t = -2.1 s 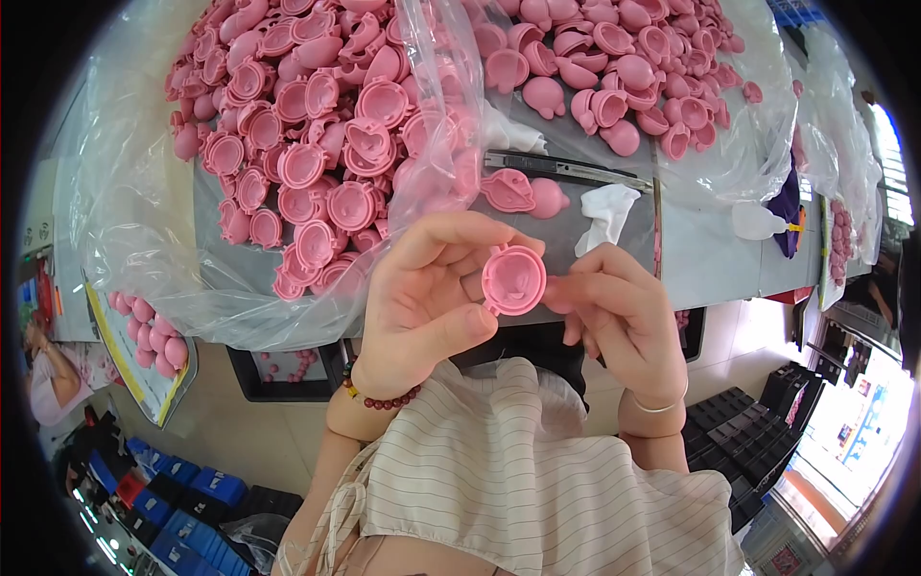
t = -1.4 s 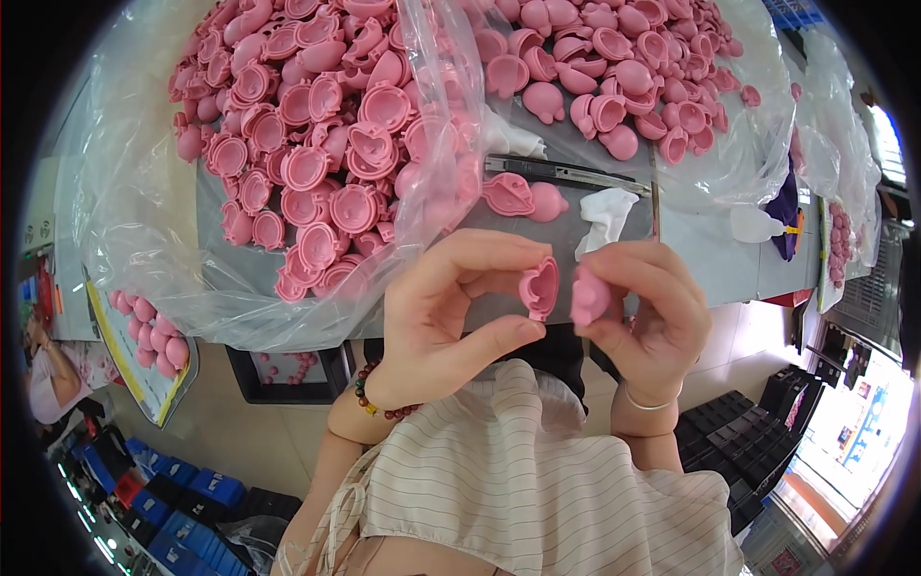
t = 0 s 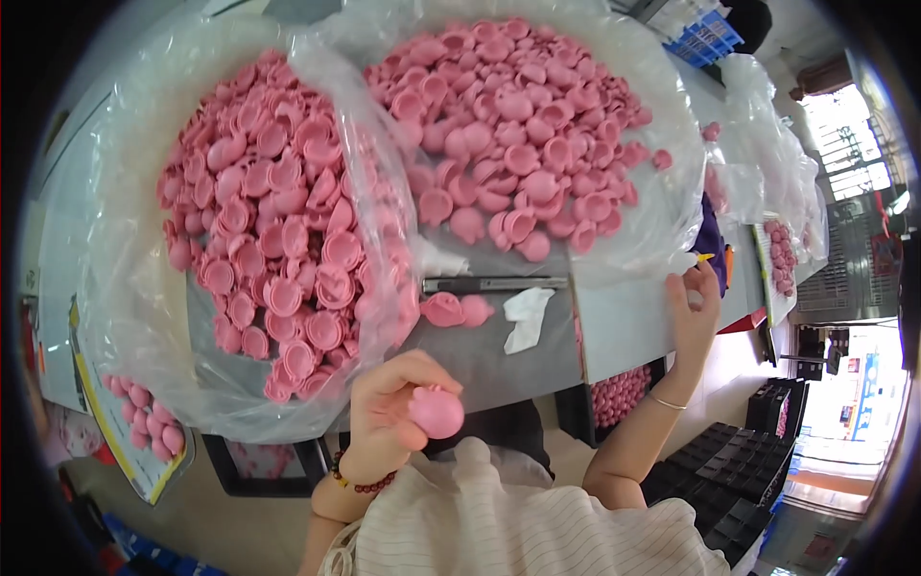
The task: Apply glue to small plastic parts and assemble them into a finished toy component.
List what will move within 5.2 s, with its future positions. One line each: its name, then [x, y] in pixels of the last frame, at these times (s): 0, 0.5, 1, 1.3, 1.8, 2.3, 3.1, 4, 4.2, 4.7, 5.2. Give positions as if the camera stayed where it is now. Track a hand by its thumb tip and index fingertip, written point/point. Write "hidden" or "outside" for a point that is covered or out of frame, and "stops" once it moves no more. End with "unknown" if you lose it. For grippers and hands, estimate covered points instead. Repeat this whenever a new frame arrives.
white glue bottle with yellow nozzle: [682, 265] [641, 328] [591, 333] [607, 330] [599, 340] [599, 341] [605, 345] [565, 368] [546, 366] stops
pink rimmed plastic half shell: hidden hidden hidden hidden hidden [256, 312] [234, 317] [475, 362] stops
left hand: [435, 445]/[444, 387] [438, 452]/[443, 394] [129, 407]/[121, 393] [127, 378]/[110, 364] [229, 339]/[205, 317] [271, 318]/[244, 302] [243, 315]/[232, 331] [475, 393]/[459, 329] [475, 391]/[462, 329] [474, 393]/[464, 334] [476, 393]/[469, 336]
right hand: [678, 276]/[700, 259] [605, 333]/[602, 289] [570, 336]/[559, 306] [605, 321]/[590, 290] [598, 333]/[587, 298] [598, 331]/[587, 296] [605, 335]/[595, 296] [617, 407]/[552, 340] [581, 397]/[536, 347] [587, 400]/[543, 344] [597, 410]/[544, 328]

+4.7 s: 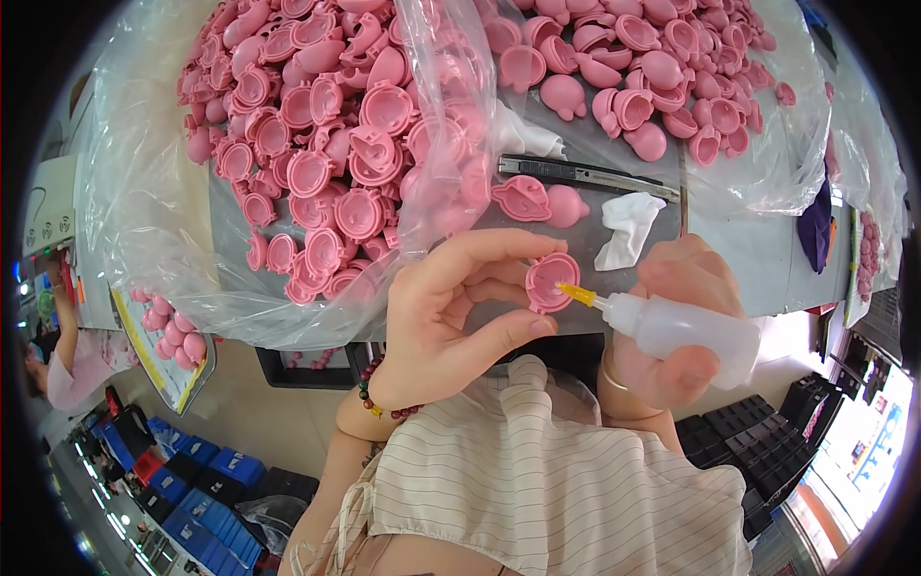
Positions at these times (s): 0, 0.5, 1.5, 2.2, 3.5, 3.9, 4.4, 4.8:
white glue bottle with yellow nozzle: [679, 333] [684, 328] [798, 256] [784, 259] stops
pink rimmed plastic half shell: [553, 282] [552, 283] [551, 290] [554, 306] [547, 309] [550, 316] [565, 319] [577, 321]
pink domed plastic half shell: [704, 145] [704, 145] [704, 145] [700, 150] [613, 323] [567, 316] [570, 330] [577, 333]
left hand: [542, 320]/[540, 241] [544, 319]/[547, 243] [530, 309]/[546, 263] [550, 331]/[562, 280] [543, 351]/[536, 263] [550, 357]/[547, 277] [545, 376]/[549, 260] [550, 378]/[554, 248]
right hand: [697, 378]/[647, 276] [703, 394]/[651, 253] [798, 259]/[819, 250] [705, 178]/[712, 146] [590, 338]/[616, 271] [557, 362]/[591, 276] [538, 344]/[577, 304] [564, 366]/[576, 297]

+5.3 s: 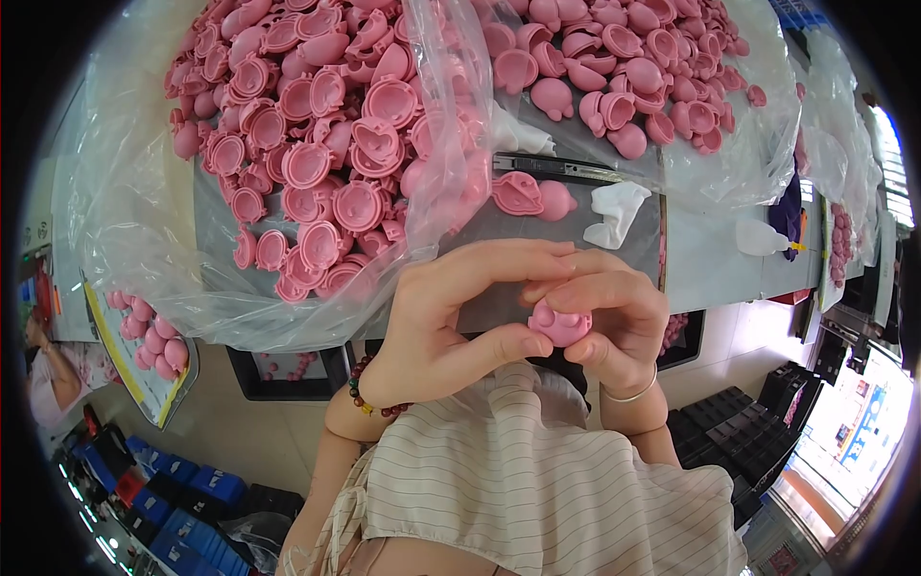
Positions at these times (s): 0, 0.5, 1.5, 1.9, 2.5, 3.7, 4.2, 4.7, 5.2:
white glue bottle with yellow nozzle: [760, 239] [760, 239] [699, 248] [708, 255] [676, 320] [687, 305] [690, 304] [680, 302] [690, 291]
pink rimmed plastic half shell: [558, 317] [541, 318] [143, 332] hidden hidden hidden hidden hidden hidden
pink domed plastic half shell: [561, 327] [542, 326] [150, 329] hidden hidden hidden hidden hidden hidden
pink rimmed plastic half shell: [245, 249] [245, 249] [245, 249] [245, 249] [466, 401] [549, 257] stops
left hand: [544, 348]/[550, 264] [539, 374]/[548, 279] [169, 323]/[143, 313] [203, 279]/[184, 263] [416, 375]/[440, 376] [540, 297]/[539, 212] stops
right hand: [567, 354]/[554, 303] [694, 363]/[685, 272] [694, 238]/[689, 202] [701, 247]/[696, 209] [645, 338]/[632, 281] [724, 379]/[647, 242] [721, 350]/[639, 233] [723, 354]/[647, 221] [722, 326]/[650, 216]

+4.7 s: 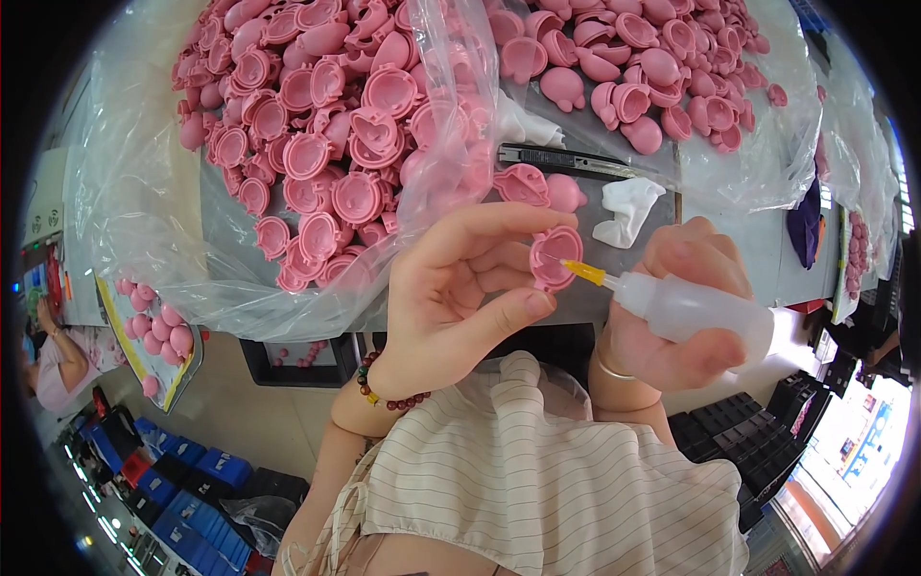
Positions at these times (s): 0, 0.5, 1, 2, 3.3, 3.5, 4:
white glue bottle with yellow nozzle: [691, 312] [703, 300] [689, 321] [771, 233] stops
pink rimmed plastic half shell: [555, 258] [552, 256] [542, 249] hidden [569, 286] stops
pink domed plastic half shell: [675, 124] [675, 124] [675, 124] [669, 120] [622, 285] [591, 285] [581, 294]
left hand: [550, 302]/[543, 212] [543, 300]/[541, 213] [548, 295]/[520, 211] unknown
right hand: [733, 371]/[661, 222] [734, 341]/[664, 216] [726, 383]/[648, 250] [686, 176]/[687, 134] [604, 302]/[630, 247] [578, 316]/[602, 248] [558, 323]/[603, 257]

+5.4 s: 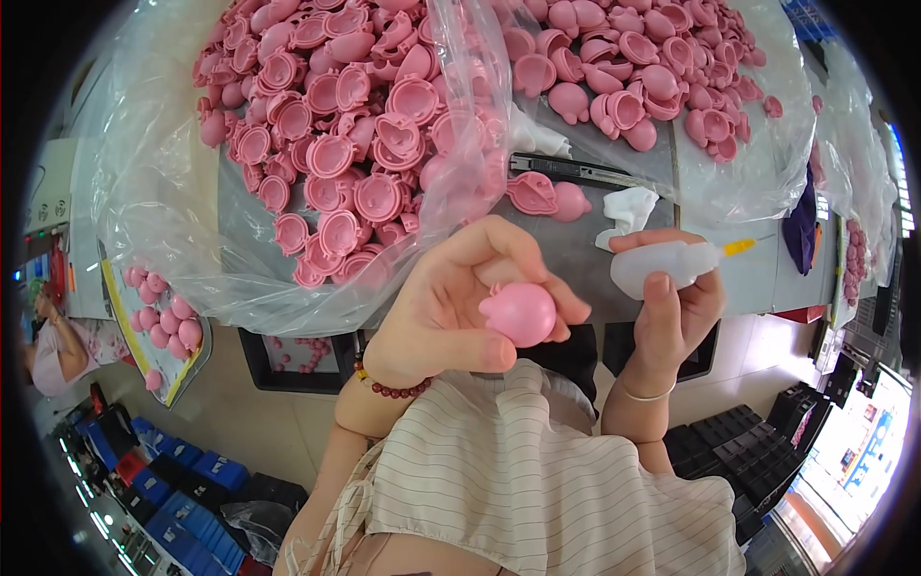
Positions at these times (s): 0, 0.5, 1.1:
pink rimmed plastic half shell: [515, 310] [172, 315] hidden
pink domed plastic half shell: [521, 315] [176, 319] hidden
left hand: [504, 353]/[546, 276] [182, 332]/[169, 305] [216, 385]/[193, 320]

